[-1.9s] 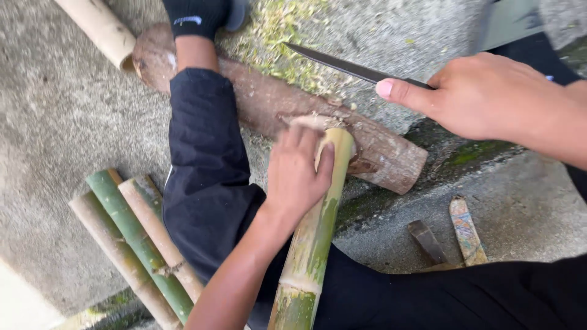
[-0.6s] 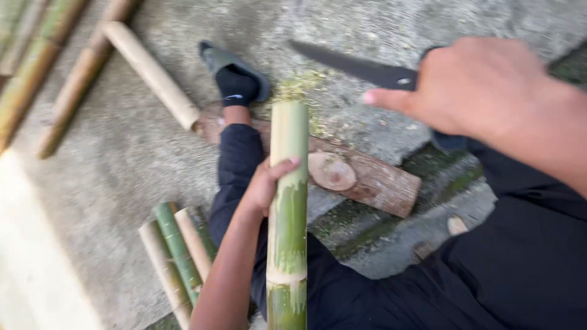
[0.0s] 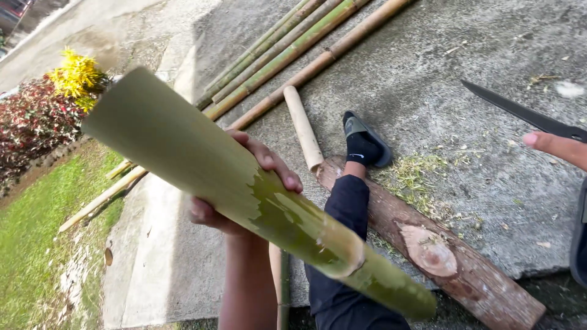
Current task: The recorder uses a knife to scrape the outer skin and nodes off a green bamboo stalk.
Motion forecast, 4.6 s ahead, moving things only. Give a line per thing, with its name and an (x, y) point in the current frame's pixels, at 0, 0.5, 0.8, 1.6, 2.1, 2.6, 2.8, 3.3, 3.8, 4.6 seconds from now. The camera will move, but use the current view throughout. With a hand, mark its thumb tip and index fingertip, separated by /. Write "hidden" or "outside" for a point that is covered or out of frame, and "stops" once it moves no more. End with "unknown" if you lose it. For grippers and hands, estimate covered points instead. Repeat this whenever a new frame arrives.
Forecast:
partly scraped green bamboo stalk: (316, 236) (349, 203) (358, 203) (330, 217) (328, 220) (330, 219) (330, 219) (324, 220) (325, 218) (314, 229)
long black-handled knife: (578, 135) (545, 112) (534, 107) (547, 108) (542, 113) (550, 119) (541, 124) (536, 118) (528, 122) (459, 137)
left hand: (197, 203)/(250, 143) (334, 217)/(314, 175) (321, 208)/(268, 173) (283, 228)/(222, 192) (284, 243)/(221, 217) (257, 265)/(203, 233) (275, 263)/(214, 222) (350, 224)/(332, 204) (272, 221)/(250, 202) (294, 228)/(279, 224)
right hand: (479, 110)/(530, 125) (502, 121)/(568, 145) (487, 115)/(561, 149) (511, 129)/(507, 112) (516, 129)/(493, 116) (512, 141)/(495, 123) (500, 145)/(489, 128) (492, 132)/(551, 152) (483, 138)/(555, 160) (441, 136)/(440, 148)

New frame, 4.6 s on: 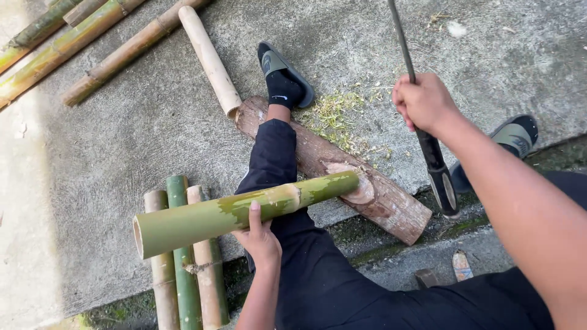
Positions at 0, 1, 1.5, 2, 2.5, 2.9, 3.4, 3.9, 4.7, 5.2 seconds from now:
partly scraped green bamboo stalk: (273, 202) (310, 174) (300, 176) (284, 164) (284, 164) (287, 143) (291, 176) (277, 173) (296, 144) (298, 141)
long black-handled knife: (415, 92) (375, 124) (372, 164) (346, 153) (330, 161) (328, 148) (362, 138) (359, 173) (346, 178) (355, 201)
left hand: (252, 204)/(232, 201) (224, 137)/(142, 128) (223, 157)/(188, 136) (128, 31)/(122, 9) (191, 51)/(196, 72) (298, 155)/(298, 147) (274, 202)/(275, 179) (256, 180)/(264, 170) (241, 181)/(214, 149) (235, 178)/(205, 148)
right hand: (399, 92)/(398, 104) (361, 128)/(364, 132) (362, 158)/(363, 171) (338, 163)/(328, 162) (319, 187)/(305, 161) (307, 162)/(307, 150) (346, 129)/(347, 153) (332, 182)/(345, 172) (329, 175)/(334, 180) (336, 198)/(355, 212)

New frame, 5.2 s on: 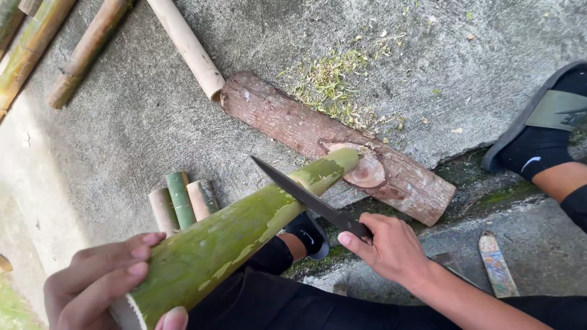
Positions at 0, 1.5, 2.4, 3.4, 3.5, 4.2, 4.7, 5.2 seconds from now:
partly scraped green bamboo stalk: (275, 204) (292, 214) (287, 216) (288, 209) (286, 207) (280, 200) (246, 176) (367, 172)
long black-handled knife: (365, 233) (367, 223) (367, 225) (368, 217) (365, 225) (373, 191) (442, 128) (519, 104)
left hand: (186, 290)/(134, 261) (173, 322)/(176, 306) (170, 314)/(173, 294) (207, 304)/(157, 282) (207, 305)/(153, 282) (159, 287)/(121, 265) outside (228, 317)/(224, 240)
right hand: (341, 237)/(367, 240) (344, 229)/(373, 246) (345, 233)/(375, 250) (346, 225)/(377, 244) (341, 226)/(375, 247) (351, 189)/(372, 212) (432, 109)/(400, 127) (540, 78)/(497, 60)

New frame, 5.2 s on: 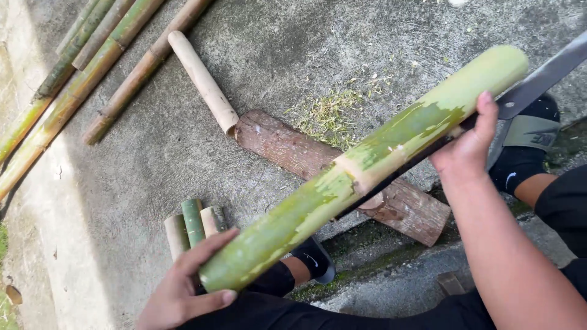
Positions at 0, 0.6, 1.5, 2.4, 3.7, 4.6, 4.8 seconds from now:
partly scraped green bamboo stalk: (353, 174) (365, 170) (239, 160) (266, 182) (266, 195) (266, 201) (269, 199)
long black-handled knife: (482, 117) (494, 48) (367, 136) (329, 198) (322, 201) (315, 202) (321, 199)
left hand: (233, 299)/(233, 234) (381, 195)/(366, 147) (151, 141)/(133, 132) (149, 208)/(142, 202) (151, 251)/(149, 249) (163, 269)/(158, 264) (166, 272)/(161, 265)
right hand: (491, 95)/(461, 84) (488, 35)/(455, 20) (338, 147)/(338, 152) (314, 195)/(335, 218) (304, 198)/(333, 220) (296, 202)/(328, 219) (300, 199)/(335, 217)

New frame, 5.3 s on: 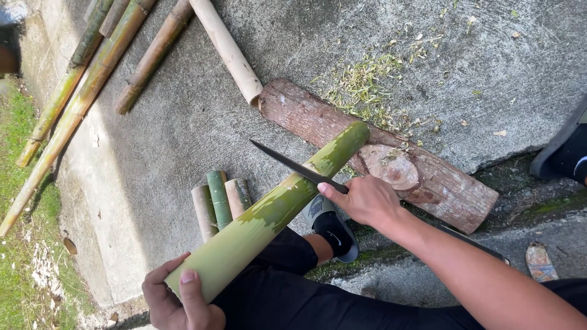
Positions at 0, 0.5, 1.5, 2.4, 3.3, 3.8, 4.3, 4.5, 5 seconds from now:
long black-handled knife: (344, 190) (346, 190) (350, 192) (360, 192) (352, 201) (357, 198) (360, 193) (355, 197) (360, 188)
left hand: (184, 268)/(177, 262) (188, 274)/(182, 268) (190, 276)/(184, 275) (196, 279)/(190, 276) (209, 254)/(199, 250) (232, 247)/(206, 248) (237, 253)/(211, 252) (237, 249)/(211, 248) (248, 250)/(206, 253)
right hand: (320, 192)/(358, 214) (320, 192)/(358, 210) (327, 190)/(368, 212) (337, 194)/(377, 217) (330, 200)/(365, 219) (333, 197)/(368, 217) (335, 195)/(374, 216) (333, 199)/(372, 218) (338, 189)/(367, 205)

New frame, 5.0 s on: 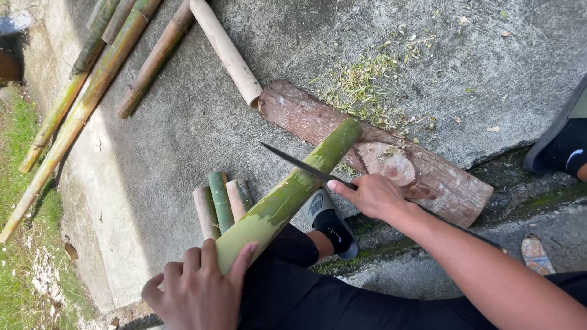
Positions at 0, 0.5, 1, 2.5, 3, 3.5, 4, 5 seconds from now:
partly scraped green bamboo stalk: (292, 191) (296, 199) (303, 193) (307, 189) stops
long black-handled knife: (353, 187) (346, 179) (343, 191) (345, 189) (345, 188) (346, 187) (339, 189) (345, 187)
left hand: (244, 244)/(205, 247) (274, 274)/(247, 230) (311, 226)/(285, 197) (317, 210)/(296, 206) (318, 212)/(297, 208) (317, 211)/(296, 208) (320, 210)/(307, 201) (320, 214)/(299, 209)
right hand: (332, 188)/(360, 204) (340, 175)/(356, 200) (332, 189)/(351, 203) (321, 190)/(358, 204) (322, 188)/(358, 204) (323, 188)/(360, 204) (315, 192)/(354, 206) (323, 187)/(361, 203)

